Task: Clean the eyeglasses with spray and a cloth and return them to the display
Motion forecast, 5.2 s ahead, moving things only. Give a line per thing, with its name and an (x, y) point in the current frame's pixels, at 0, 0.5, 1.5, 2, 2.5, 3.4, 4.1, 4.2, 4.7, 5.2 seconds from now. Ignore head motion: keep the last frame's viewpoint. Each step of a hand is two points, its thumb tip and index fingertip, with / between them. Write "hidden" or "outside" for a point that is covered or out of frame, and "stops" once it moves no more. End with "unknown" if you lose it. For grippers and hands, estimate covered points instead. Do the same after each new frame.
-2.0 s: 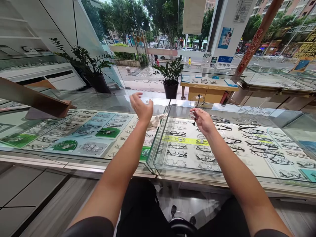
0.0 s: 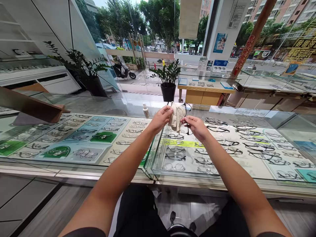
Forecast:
beige cleaning cloth: (176, 117) (177, 115) (176, 116) (181, 116) (180, 119) (179, 119) (178, 120) (180, 124) (182, 124) (179, 119)
left hand: (175, 109)/(171, 113) (175, 114)/(170, 116) (174, 103)/(169, 105) (183, 113)/(181, 114) (178, 109)/(180, 118) (182, 117)/(182, 116) (178, 110)/(179, 119) (181, 112)/(179, 123) (189, 122)/(188, 121) (187, 121)/(187, 116)
right hand: (184, 118)/(182, 121) (187, 116)/(184, 118) (181, 117)/(180, 121) (183, 119)/(180, 120) (183, 120)/(181, 120) (180, 123)/(179, 122) (190, 110)/(188, 113) (189, 111)/(188, 112) (187, 112)/(186, 114) (186, 112)/(183, 112)

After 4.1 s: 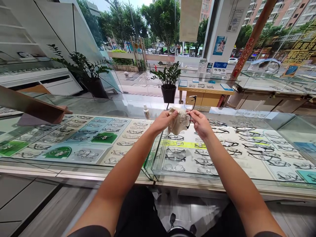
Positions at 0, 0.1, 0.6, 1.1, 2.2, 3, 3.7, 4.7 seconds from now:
black thin-rimmed eyeglasses: (186, 118) (186, 117) (187, 117) (186, 116) (198, 111) (186, 116) (183, 109) (183, 107)
beige cleaning cloth: (178, 120) (180, 124) (181, 124) (178, 119) (160, 109) (145, 127) stops
left hand: (178, 111)/(178, 120) (180, 113)/(179, 124) (189, 123)/(188, 122) (186, 121)/(187, 117) (165, 106)/(164, 110) (183, 123)/(180, 105) (178, 115)/(169, 104) (178, 111)/(168, 101)
right hand: (190, 111)/(188, 114) (189, 112)/(187, 113) (187, 113)/(185, 115) (186, 113)/(183, 113) (200, 107)/(198, 110) (189, 117)/(189, 122) (189, 118)/(195, 104) (191, 112)/(198, 103)

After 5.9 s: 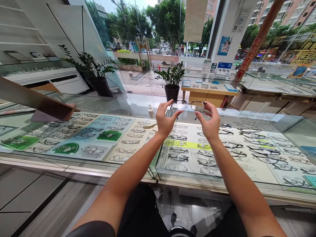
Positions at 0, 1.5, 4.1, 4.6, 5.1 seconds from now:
black thin-rimmed eyeglasses: (188, 107) (185, 107) (189, 110) (191, 113) (191, 119)
left hand: (183, 111)/(174, 100) (183, 112)/(171, 99) (185, 115)/(175, 103) (188, 119)/(180, 104) (189, 124)/(183, 106)
right hand: (196, 112)/(204, 102) (191, 114)/(199, 103) (250, 213)/(207, 202) (195, 114)/(193, 113) (192, 121)/(191, 122)

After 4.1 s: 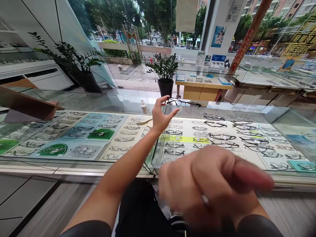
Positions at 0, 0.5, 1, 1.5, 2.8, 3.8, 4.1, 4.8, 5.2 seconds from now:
black thin-rimmed eyeglasses: (183, 105) (185, 107) (185, 113) (185, 109) (219, 121) hidden hidden hidden hidden
black eyeglasses with a white tag: hidden hidden hidden hidden hidden (220, 117) (212, 105) (177, 111) (179, 114)
left hand: (179, 109)/(168, 97) (182, 113)/(173, 99) (183, 119)/(177, 101) (184, 112)/(182, 116) (217, 127)/(216, 128) (215, 117)/(215, 119) (210, 110)/(207, 112) (178, 111)/(176, 114) (182, 114)/(179, 116)
right hand: (242, 203)/(201, 194) (189, 108)/(187, 107) (186, 115)/(186, 116) (185, 112)/(183, 114) (177, 119)/(185, 129) (170, 128)/(186, 130) (198, 110)/(204, 123) (185, 116)/(195, 122) (184, 116)/(195, 124)

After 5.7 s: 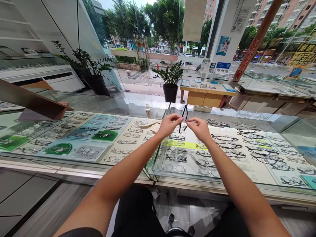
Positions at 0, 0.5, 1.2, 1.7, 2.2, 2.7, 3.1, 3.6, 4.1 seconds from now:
black eyeglasses with a white tag: (184, 118) (183, 117) (179, 116) (183, 120) (179, 118) (170, 111) (178, 114) (184, 119) (191, 117)
left hand: (186, 119)/(182, 121) (184, 118)/(181, 120) (182, 118)/(177, 120) (186, 122)/(181, 123) (182, 117)/(178, 120) (173, 108)/(171, 111) (179, 114)/(177, 116) (186, 120)/(184, 121) (161, 107)/(156, 99)
right hand: (187, 123)/(188, 124) (187, 124)/(188, 125) (203, 113)/(203, 114) (189, 122)/(186, 119) (191, 122)/(189, 119) (190, 123)/(191, 123) (185, 124)/(185, 119) (182, 124)/(181, 121) (188, 122)/(187, 119)

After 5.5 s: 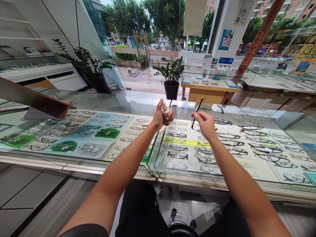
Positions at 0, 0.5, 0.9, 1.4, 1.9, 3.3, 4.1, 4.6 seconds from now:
black eyeglasses with a white tag: (196, 113) (188, 121) (186, 122) (190, 118) (193, 116) (193, 116) (192, 117) (190, 118)
beige cleaning cloth: (147, 125) (147, 125) (147, 125) (147, 125) (147, 125) (164, 125) (163, 119) (169, 115)
small white spray bottle: (165, 112) (172, 116) (176, 119) (177, 118) (179, 120) (146, 107) (146, 107) hidden
left hand: (160, 96)/(167, 116) (172, 103)/(173, 122) (181, 110)/(176, 122) (183, 115)/(178, 123) (187, 118)/(180, 125) (170, 120)/(165, 119) (160, 103)/(161, 105) (169, 99)/(166, 100)
right hand: (195, 113)/(192, 117) (185, 121)/(181, 126) (183, 122)/(179, 128) (188, 117)/(184, 122) (190, 115)/(186, 118) (191, 115)/(185, 119) (190, 116)/(185, 120) (188, 117)/(184, 122)

